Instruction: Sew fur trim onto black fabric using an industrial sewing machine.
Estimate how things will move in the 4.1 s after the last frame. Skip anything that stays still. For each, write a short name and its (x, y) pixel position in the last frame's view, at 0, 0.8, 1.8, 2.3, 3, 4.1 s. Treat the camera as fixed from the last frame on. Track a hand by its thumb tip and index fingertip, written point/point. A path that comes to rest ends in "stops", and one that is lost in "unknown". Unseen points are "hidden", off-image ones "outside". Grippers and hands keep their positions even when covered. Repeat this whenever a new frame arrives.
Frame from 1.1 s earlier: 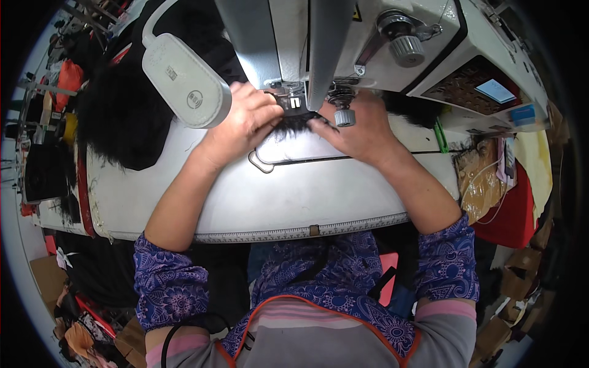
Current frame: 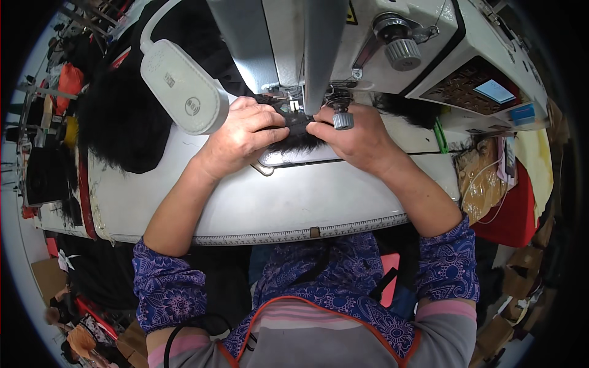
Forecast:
black fabric piece with fur trim: (296, 134) (296, 121) (293, 117) (296, 129) (296, 129) (296, 119)
left hand: (271, 138)/(284, 132) (271, 127)/(281, 119) (260, 111)/(272, 102) (275, 131)/(282, 122) (281, 129)/(288, 120) (271, 127)/(282, 117)
right hand: (326, 130)/(314, 127) (328, 121)/(328, 121) (329, 115)/(329, 119) (315, 131)/(317, 124) (315, 126)/(309, 119) (317, 118)/(310, 113)

